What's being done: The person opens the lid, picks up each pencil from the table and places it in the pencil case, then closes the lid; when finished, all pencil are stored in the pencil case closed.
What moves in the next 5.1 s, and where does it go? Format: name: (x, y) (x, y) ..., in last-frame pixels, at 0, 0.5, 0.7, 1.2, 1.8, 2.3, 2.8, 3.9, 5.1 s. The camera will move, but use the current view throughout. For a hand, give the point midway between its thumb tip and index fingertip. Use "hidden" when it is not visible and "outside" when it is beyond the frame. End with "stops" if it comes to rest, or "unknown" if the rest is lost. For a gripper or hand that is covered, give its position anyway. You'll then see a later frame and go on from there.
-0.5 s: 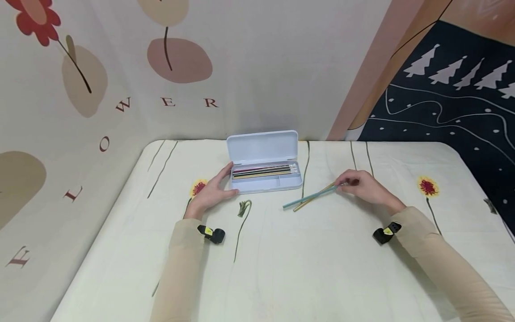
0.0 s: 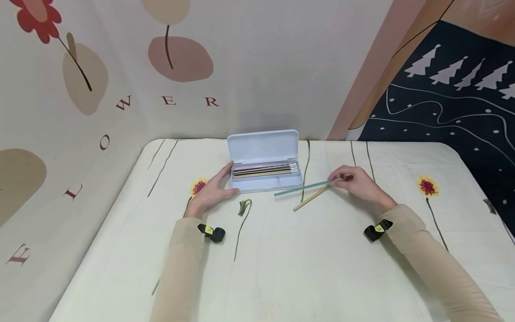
teal blue pencil: (305, 188) (297, 177) (293, 175) (282, 171) (268, 171) (262, 172) stops
right hand: (324, 181) (316, 174) (312, 173) (302, 168) (288, 169) (281, 168) (292, 167) (319, 174) (334, 181)

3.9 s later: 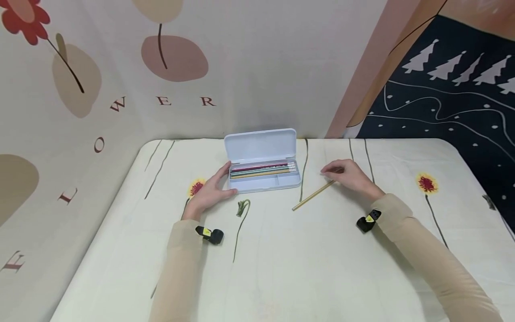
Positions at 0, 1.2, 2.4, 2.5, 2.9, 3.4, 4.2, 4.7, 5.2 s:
yellow pencil: (318, 191) (321, 192) (311, 188) (309, 188) (303, 186) (296, 179) (282, 165) (272, 164) (264, 164)
right hand: (317, 172) (332, 179) (325, 185) (324, 185) (320, 182) (312, 175) (297, 162) (286, 162) (278, 160)

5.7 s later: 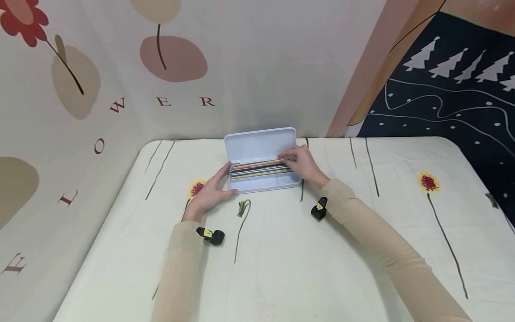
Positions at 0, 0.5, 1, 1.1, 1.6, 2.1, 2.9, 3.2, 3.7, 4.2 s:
light blue pencil case: (262, 164) (262, 164) (262, 164) (262, 164) (263, 164) (264, 166) (265, 173) stops
right hand: (274, 158) (285, 153) (295, 139) (295, 135) (290, 138) (293, 147) (295, 168) (295, 172) (291, 174) (290, 175)

